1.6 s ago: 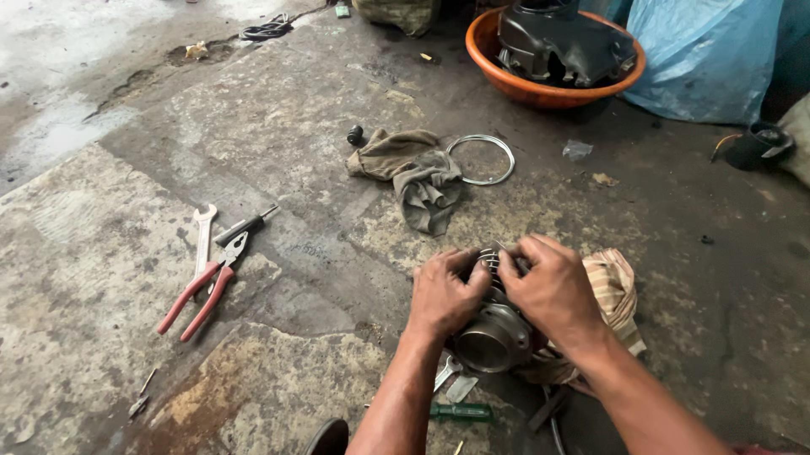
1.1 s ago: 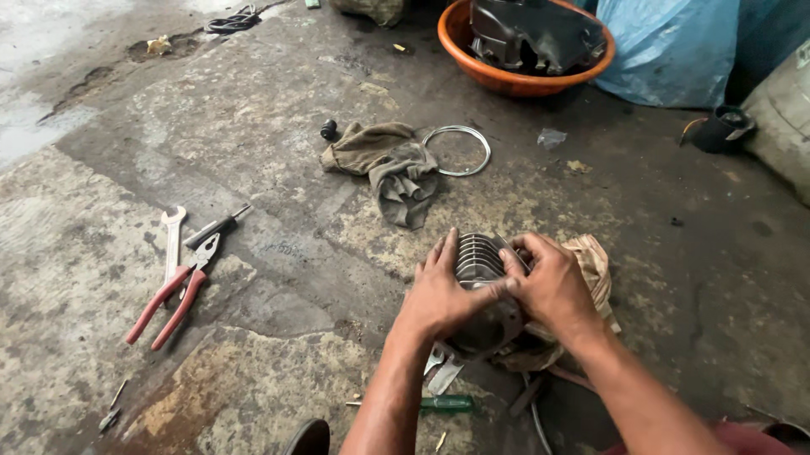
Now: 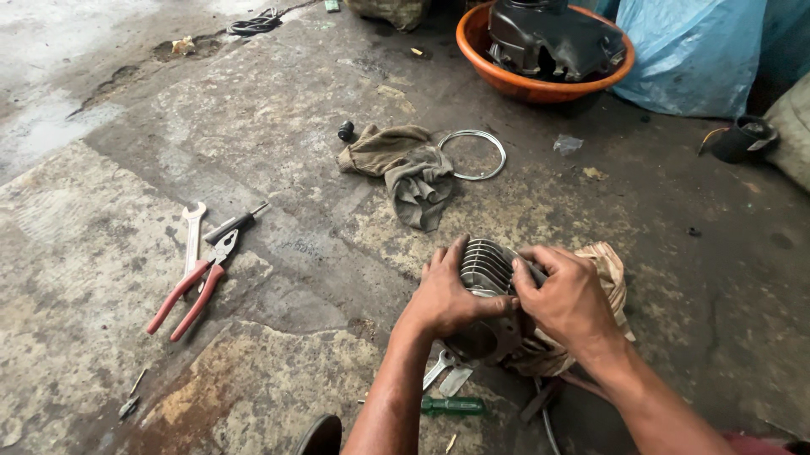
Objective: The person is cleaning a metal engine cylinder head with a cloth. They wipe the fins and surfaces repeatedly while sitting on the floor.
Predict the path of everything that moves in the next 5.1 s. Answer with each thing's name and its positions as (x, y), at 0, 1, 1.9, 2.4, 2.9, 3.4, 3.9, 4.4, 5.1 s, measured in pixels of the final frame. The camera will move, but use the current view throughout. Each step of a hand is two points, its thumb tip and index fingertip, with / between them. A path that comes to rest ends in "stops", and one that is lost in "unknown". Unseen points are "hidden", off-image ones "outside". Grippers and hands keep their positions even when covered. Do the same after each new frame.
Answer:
small flat grey scraper: (532, 269) (514, 258) (508, 251) (524, 267) hidden hidden hidden hidden hidden
left hand: (511, 310)/(457, 235) (501, 314)/(467, 235) (504, 320)/(474, 238) (505, 320)/(467, 236) (504, 314)/(466, 234) (505, 319)/(473, 238) (506, 325)/(481, 238) (508, 325)/(472, 242) (509, 322)/(484, 237)
right hand: (517, 266)/(521, 254) (510, 258)/(524, 256) (504, 251)/(516, 250) (512, 266)/(520, 262) (516, 267)/(529, 265) (514, 265)/(521, 262) (526, 272)/(533, 270) (512, 263)/(507, 251) (524, 272)/(510, 258)

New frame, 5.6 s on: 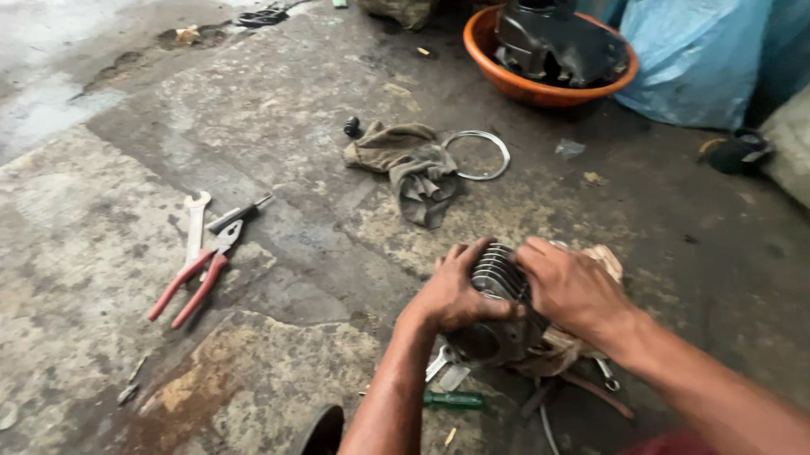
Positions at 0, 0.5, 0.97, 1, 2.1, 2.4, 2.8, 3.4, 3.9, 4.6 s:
finned metal engine cylinder: (497, 301) (497, 296) (457, 270) (458, 269) (489, 274) (483, 271) (486, 274) (483, 273) (486, 272) (491, 273)
small flat grey scraper: hidden (586, 266) hidden hidden hidden hidden hidden hidden (535, 250) hidden
left hand: (514, 321)/(487, 237) (501, 305)/(471, 235) (463, 288)/(432, 210) (464, 288)/(434, 209) (501, 306)/(475, 211) (498, 299)/(472, 210) (497, 307)/(476, 215) (496, 303)/(477, 213) (493, 299)/(469, 212) (503, 308)/(481, 213)
right hand: (529, 271)/(524, 263) (599, 271)/(592, 251) (558, 309)/(561, 292) (556, 312)/(558, 296) (517, 256)/(513, 240) (521, 259)/(518, 244) (529, 260)/(518, 241) (526, 255)/(516, 239) (542, 258)/(534, 249) (521, 251)/(513, 237)

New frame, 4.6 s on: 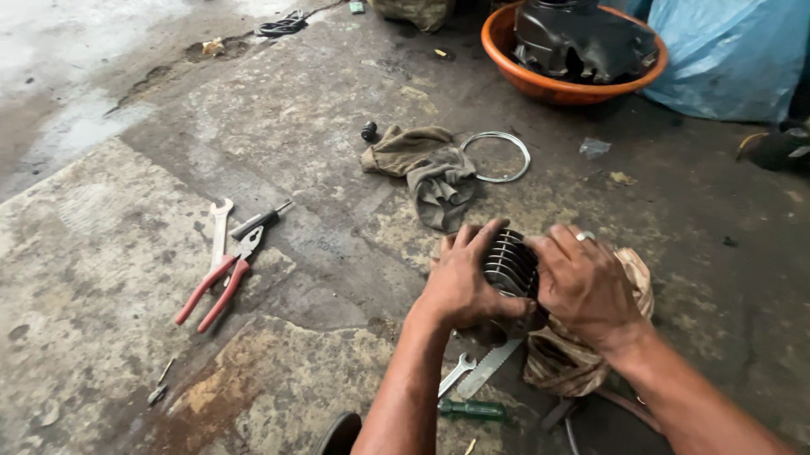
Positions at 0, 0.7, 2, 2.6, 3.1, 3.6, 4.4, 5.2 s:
finned metal engine cylinder: (509, 281) (509, 280) (506, 281) (512, 287) (478, 278) (486, 286) (474, 287) (461, 292)
small flat grey scraper: hidden hidden hidden hidden hidden (528, 250) (510, 248) hidden
beige striped cloth: (580, 336) (580, 336) (580, 336) (580, 336) (585, 320) (599, 343) stops
left hand: (521, 317)/(498, 218) (520, 318)/(501, 218) (513, 315)/(501, 220) (519, 323)/(509, 222) (487, 298)/(454, 218) (496, 294)/(450, 232) (483, 287)/(441, 242) (475, 292)/(438, 241)
right hand: (540, 258)/(532, 243) (539, 257)/(531, 243) (541, 261)/(533, 252) (557, 279)/(549, 267) (596, 311)/(598, 291) (540, 257)/(540, 249) (510, 258)/(506, 249) (468, 255)/(472, 253)

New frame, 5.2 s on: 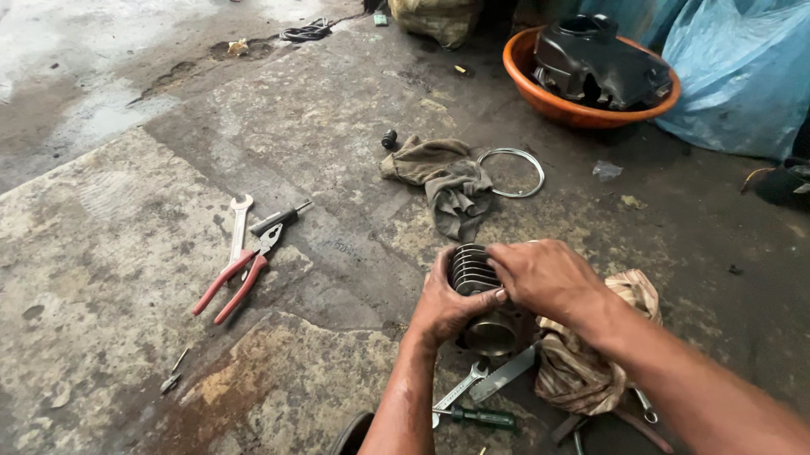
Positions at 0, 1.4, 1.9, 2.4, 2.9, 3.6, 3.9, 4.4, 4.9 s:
finned metal engine cylinder: (487, 298) (476, 280) (501, 295) (528, 316) (534, 346) (522, 334) stops
small flat grey scraper: hidden outside hidden outside (626, 318) (561, 293) (567, 283) hidden hidden
left hand: (504, 298)/(464, 249) (479, 288)/(439, 244) (502, 303)/(461, 259) (534, 330)/(479, 284) (531, 380)/(483, 269) (527, 321)/(497, 281) (526, 312)/(499, 282) (533, 320)/(501, 278) (535, 327)/(501, 282)
right hand: (497, 262)/(500, 260) outside outside outside (645, 336)/(649, 308) (583, 307)/(580, 297) (581, 293)/(576, 280) (561, 294)/(555, 280) (568, 293)/(562, 280)

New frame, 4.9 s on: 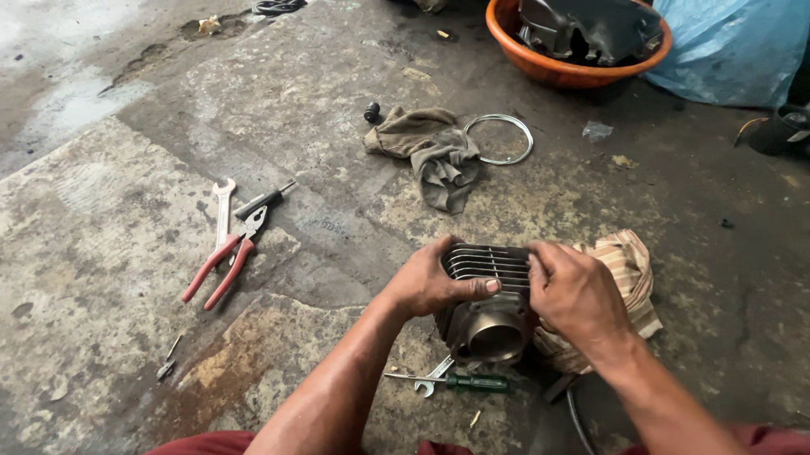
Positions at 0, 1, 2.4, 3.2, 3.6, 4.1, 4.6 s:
small flat grey scraper: hidden (517, 252) hidden (511, 262) (516, 255) (560, 256) (600, 257)
left hand: (495, 292)/(468, 251) (505, 305)/(478, 260) (505, 307)/(476, 254) (504, 308)/(471, 238) (500, 307)/(476, 250) (513, 312)/(490, 255) (509, 316)/(488, 256)
right hand: (528, 256)/(523, 244) (526, 251)/(525, 243) (507, 253)/(498, 243) (516, 264)/(500, 247) (513, 256)/(508, 245) (522, 266)/(514, 258) (602, 253)/(600, 239)

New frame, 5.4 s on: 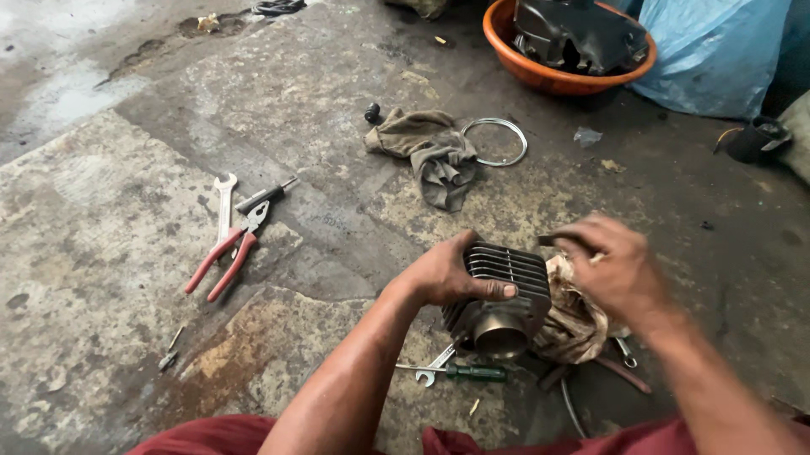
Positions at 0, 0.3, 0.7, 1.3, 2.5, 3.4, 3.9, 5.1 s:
small flat grey scraper: (549, 240) (539, 236) (524, 230) hidden (594, 280) hidden hidden hidden
right hand: (563, 246)/(560, 234) (515, 259)/(504, 244) (540, 242)/(528, 230) (529, 256)/(507, 239) (573, 290)/(605, 272) (540, 275)/(527, 258) (551, 282)/(532, 261) (505, 262)/(495, 255)

